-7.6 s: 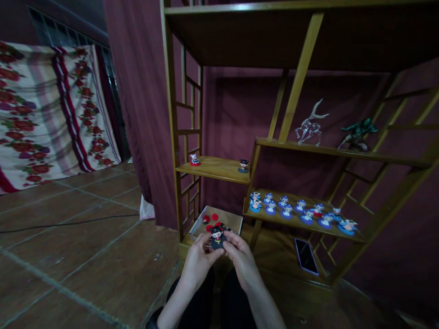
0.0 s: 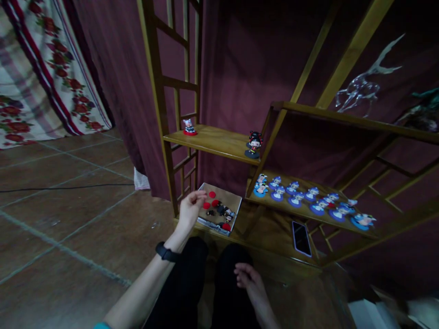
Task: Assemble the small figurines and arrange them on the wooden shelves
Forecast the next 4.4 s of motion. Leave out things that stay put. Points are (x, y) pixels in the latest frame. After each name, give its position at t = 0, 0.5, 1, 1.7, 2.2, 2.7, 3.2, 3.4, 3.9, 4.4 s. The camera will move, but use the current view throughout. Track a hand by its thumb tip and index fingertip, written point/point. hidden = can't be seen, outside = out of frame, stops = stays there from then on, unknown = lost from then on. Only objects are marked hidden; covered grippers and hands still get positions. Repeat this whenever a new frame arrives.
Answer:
black-haired figurine with red buns: hidden hidden hidden hidden hidden hidden hidden (217, 207) (220, 207) (224, 231)
left hand: (206, 198)/(205, 193) (195, 217)/(195, 216) (191, 216)/(193, 215) (194, 216)/(197, 215) (196, 218)/(198, 217) (196, 218)/(199, 218) (197, 219)/(200, 218) (198, 219)/(201, 218) (199, 219)/(202, 218) (210, 210)/(211, 209)
right hand: (240, 270)/(237, 268) (219, 208)/(216, 203) (215, 201)/(211, 196) (217, 199)/(215, 196) (218, 210)/(217, 207) (221, 209)/(220, 207) (220, 210)/(217, 207) (216, 211)/(214, 207) (220, 204)/(218, 202) (226, 232)/(226, 228)

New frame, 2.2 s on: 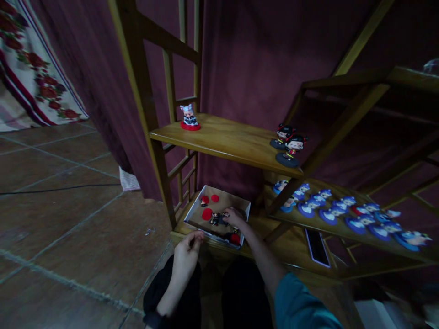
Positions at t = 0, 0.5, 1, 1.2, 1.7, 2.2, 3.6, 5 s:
black-haired figurine with red buns: hidden hidden hidden (223, 215) (229, 217) (237, 252) (254, 307) (248, 316)
left hand: (201, 238)/(204, 236) (202, 238)/(205, 236) (204, 239)/(207, 236) (204, 239)/(208, 236) (206, 240)/(210, 236) (217, 222)/(217, 220) outside/(227, 295) outside
right hand: (225, 218)/(223, 214) (227, 217)/(226, 213) (226, 217)/(223, 214) (222, 220)/(220, 214) (228, 214)/(226, 211) (241, 254)/(239, 247) (255, 323)/(253, 290) outside/(239, 294)

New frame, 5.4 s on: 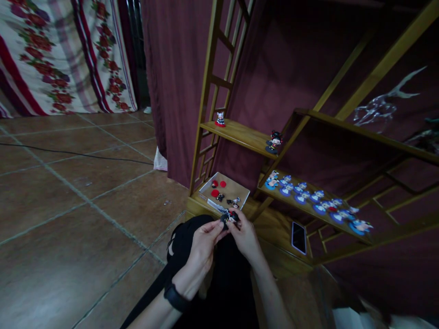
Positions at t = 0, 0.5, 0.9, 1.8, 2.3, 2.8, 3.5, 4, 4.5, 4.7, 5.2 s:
black-haired figurine with red buns: (232, 218) (232, 217) (224, 217) (222, 214) (223, 199) (218, 190) (225, 189) (223, 190) (223, 195) stops
dark round figurine base: (224, 221) (225, 221) (222, 226) (222, 224) (222, 209) (224, 199) (227, 200) (224, 202) (224, 206) stops
left hand: (225, 225)/(225, 222) (225, 224)/(226, 223) (220, 224)/(219, 217) (222, 221)/(220, 218) (220, 207)/(219, 204) (216, 203)/(216, 195) (225, 199)/(224, 193) (225, 202)/(221, 197) (225, 204)/(222, 199) (224, 205)/(221, 201) (224, 207)/(222, 203)
right hand: (230, 223)/(230, 209) (230, 223)/(229, 209) (227, 224)/(227, 207) (223, 219)/(223, 222) (227, 206)/(225, 205) (229, 202)/(230, 194) (234, 198)/(230, 196) (228, 198)/(227, 199) (225, 202)/(226, 201) (225, 202)/(227, 201) (227, 205)/(227, 204)

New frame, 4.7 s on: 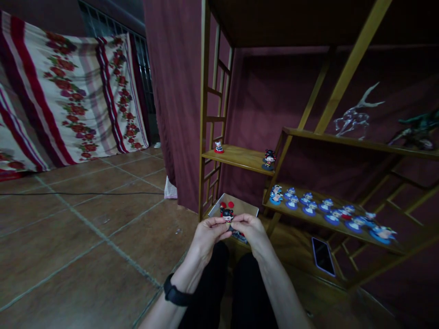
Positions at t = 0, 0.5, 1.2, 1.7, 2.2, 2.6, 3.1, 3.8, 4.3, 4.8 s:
black-haired figurine with red buns: (228, 218) (228, 219) (231, 222) (234, 220) (236, 223) (232, 217) (231, 214) (229, 216) (235, 214) (246, 208)
dark round figurine base: (230, 228) (232, 230) (236, 232) (234, 231) (236, 233) (234, 227) (237, 220) (238, 222) (243, 221) (245, 217)
left hand: (231, 226)/(228, 222) (230, 228)/(229, 224) (234, 232)/(230, 226) (234, 230)/(231, 224) (236, 231)/(233, 226) (232, 226)/(230, 220) (232, 224)/(231, 216) (230, 223)/(229, 219) (238, 223)/(238, 218) (246, 222)/(244, 209)
right hand: (231, 223)/(233, 222) (233, 226)/(233, 225) (235, 227)/(235, 227) (233, 229)/(235, 223) (235, 232)/(232, 225) (236, 226)/(235, 216) (235, 227)/(236, 213) (235, 229)/(235, 213) (238, 229)/(240, 212) (249, 223)/(246, 209)

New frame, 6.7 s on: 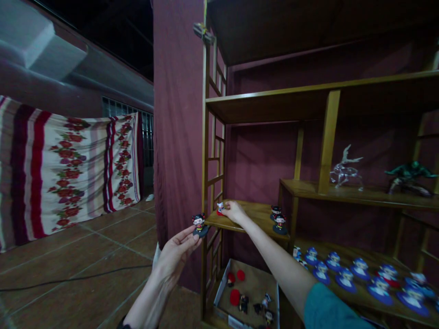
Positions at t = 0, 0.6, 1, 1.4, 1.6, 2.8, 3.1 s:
black-haired figurine with red buns: (199, 223) (201, 228) (211, 224) (218, 217) (222, 204) (220, 210) (220, 211)
dark round figurine base: (201, 232) (203, 237) (214, 232) (220, 226) (223, 211) (220, 216) (220, 218)
white-haired figurine on red base: (221, 208) (246, 208) stops
left hand: (198, 239)/(197, 228) (199, 245)/(198, 232) (212, 240)/(209, 228) (215, 234)/(212, 223) (206, 237)/(203, 227) (188, 290)/(187, 278) (193, 298)/(193, 285)
right hand: (222, 213)/(223, 207) (246, 206)/(246, 206) (225, 218)/(222, 213) (218, 232)/(216, 218) (219, 216)/(219, 207) (218, 222)/(220, 208) (218, 222)/(219, 212)

